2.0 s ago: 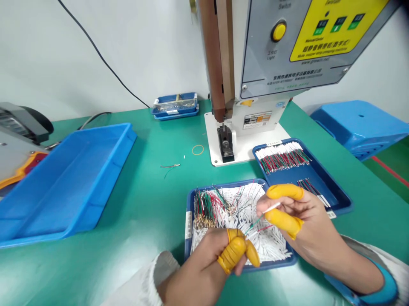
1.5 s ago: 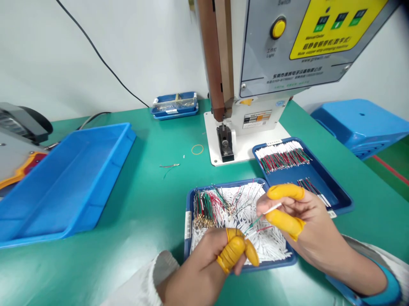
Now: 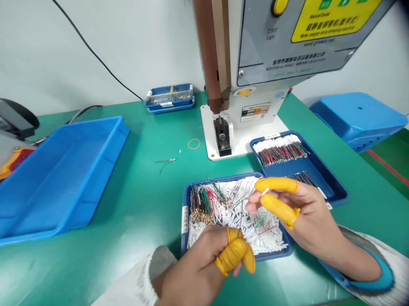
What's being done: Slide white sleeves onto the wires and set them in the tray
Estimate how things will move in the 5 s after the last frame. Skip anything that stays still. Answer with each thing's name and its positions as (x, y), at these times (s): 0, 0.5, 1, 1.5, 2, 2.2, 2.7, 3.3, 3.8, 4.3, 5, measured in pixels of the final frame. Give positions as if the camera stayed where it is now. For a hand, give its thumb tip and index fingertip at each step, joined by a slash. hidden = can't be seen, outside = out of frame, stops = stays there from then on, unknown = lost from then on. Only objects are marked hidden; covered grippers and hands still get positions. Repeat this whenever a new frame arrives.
red, green and black wire set: (256, 231) (257, 236) (258, 238) (255, 237) (251, 231) (264, 227) (251, 222) (248, 219) (246, 213) (243, 215) hidden
white sleeve: (265, 193) (257, 195) (256, 199) (253, 210) (246, 237) (245, 237) (242, 237) (237, 229) (236, 220) (236, 227) hidden
left hand: (247, 247)/(247, 277) (253, 253)/(255, 283) (256, 259)/(253, 283) (251, 250)/(253, 279) (244, 250)/(254, 272) (246, 255)/(254, 280) (246, 250)/(254, 273) (241, 239)/(241, 259) (229, 229)/(232, 231) (223, 250)/(233, 250) (240, 244)/(253, 239)
right hand: (261, 201)/(258, 191) (257, 199)/(254, 189) (255, 203)/(254, 195) (258, 205)/(250, 204) (250, 239)/(246, 224) (244, 248)/(248, 240) (245, 231)/(246, 224) (243, 234)/(242, 222) (240, 226)/(242, 222) (237, 236)/(231, 228) (252, 242)/(244, 235)

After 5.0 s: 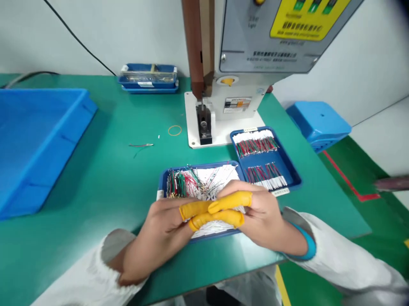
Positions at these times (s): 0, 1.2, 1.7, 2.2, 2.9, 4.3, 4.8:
red, green and black wire set: hidden hidden hidden hidden (205, 187) (217, 201) (232, 225)
right hand: (219, 219)/(212, 212) (273, 165)/(274, 159) (233, 188)/(218, 190) (233, 185)/(222, 179) (209, 191)/(211, 187) (250, 181)/(247, 202) (222, 225)/(226, 233)

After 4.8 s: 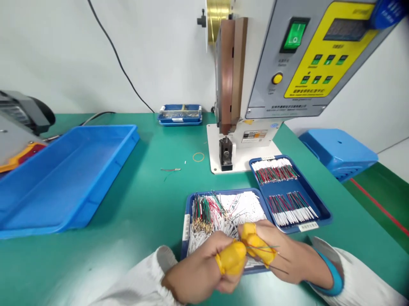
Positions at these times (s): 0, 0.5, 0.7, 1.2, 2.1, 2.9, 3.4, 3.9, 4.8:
red, green and black wire set: (263, 253) (260, 257) (261, 261) (230, 220) (215, 205) (229, 211) (229, 215) stops
left hand: (250, 260)/(225, 279) (246, 261)/(223, 277) (249, 265)/(223, 277) (234, 228)/(216, 260) (225, 214)/(226, 233) (227, 221)/(226, 262) (224, 225)/(227, 254) (224, 222)/(225, 255) (227, 222)/(223, 259)
right hand: (254, 252)/(256, 263) (254, 254)/(251, 259) (255, 254)/(256, 260) (287, 187)/(284, 201) (255, 223)/(259, 235) (256, 204)/(249, 196) (258, 198)/(253, 190) (260, 199)/(255, 196) (259, 199)/(253, 189)

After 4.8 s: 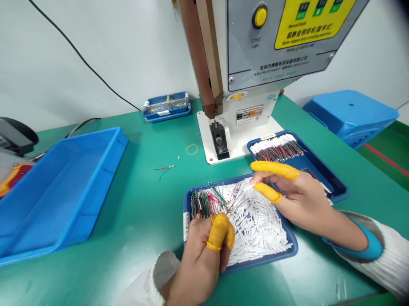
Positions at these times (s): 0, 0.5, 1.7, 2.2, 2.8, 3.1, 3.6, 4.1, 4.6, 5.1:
red, green and black wire set: (229, 209) (234, 211) (217, 205) (225, 205) (237, 215) (236, 216) (236, 215) (239, 219) (251, 232) (234, 213)
white sleeve: (251, 184) (244, 213) hidden hidden hidden hidden hidden hidden (253, 238) hidden
white sleeve: hidden hidden hidden hidden (254, 190) (255, 192) (255, 193) (250, 207) (246, 234) hidden
left hand: (224, 218)/(226, 257) (237, 227)/(241, 259) (224, 227)/(228, 255) (226, 229)/(230, 257) (230, 246)/(239, 271) (228, 248)/(238, 271) (231, 242)/(239, 267) (236, 237)/(239, 266) (240, 244)/(243, 275) (235, 234)/(235, 264)
right hand: (259, 187)/(250, 178) (251, 213)/(244, 201) (255, 199)/(243, 196) (256, 199)/(245, 202) (259, 190)/(257, 176) (259, 194)/(257, 179) (261, 193)/(260, 179) (255, 211)/(253, 194) (249, 235)/(239, 225) (259, 193)/(241, 190)

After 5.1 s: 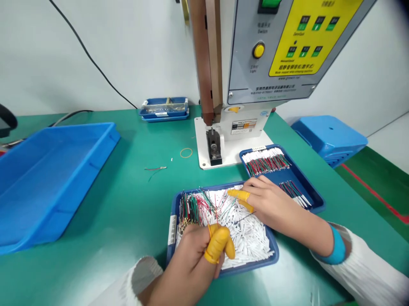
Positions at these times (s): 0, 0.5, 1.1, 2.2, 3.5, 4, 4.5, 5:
red, green and black wire set: (222, 218) (226, 221) (240, 233) (241, 237) (241, 221) (234, 224) (236, 221) (242, 217)
white sleeve: hidden hidden (248, 198) (246, 205) (235, 231) (231, 233) (231, 235) (235, 230)
left hand: (222, 239)/(219, 271) (217, 248)/(222, 273) (236, 255)/(226, 289) (237, 262)/(230, 290) (228, 243)/(224, 269) (231, 246)/(218, 269) (227, 249)/(214, 267) (238, 241)/(237, 255)
right hand: (248, 201)/(231, 197) (244, 206)/(232, 201) (251, 200)/(249, 186) (249, 209)/(250, 196) (240, 238)/(234, 222) (238, 244)/(229, 196) (231, 248)/(232, 230) (234, 235)/(234, 219)

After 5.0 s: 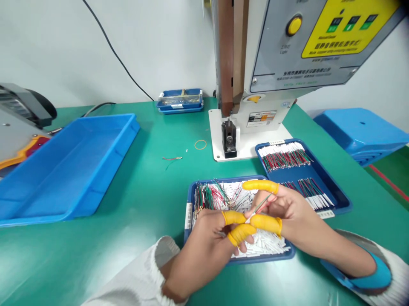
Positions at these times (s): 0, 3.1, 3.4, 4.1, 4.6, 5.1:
red, green and black wire set: (259, 208) (244, 209) (249, 213) stops
left hand: (255, 231)/(252, 244) (254, 226)/(250, 225) (261, 228)/(253, 229) (249, 231)/(239, 238) (238, 232)/(240, 241) (234, 233)/(243, 230)
right hand: (252, 224)/(251, 209) (267, 208)/(261, 192) (257, 213)/(252, 202) (253, 228)/(254, 221) (253, 227)/(249, 217) (249, 235)/(254, 225)

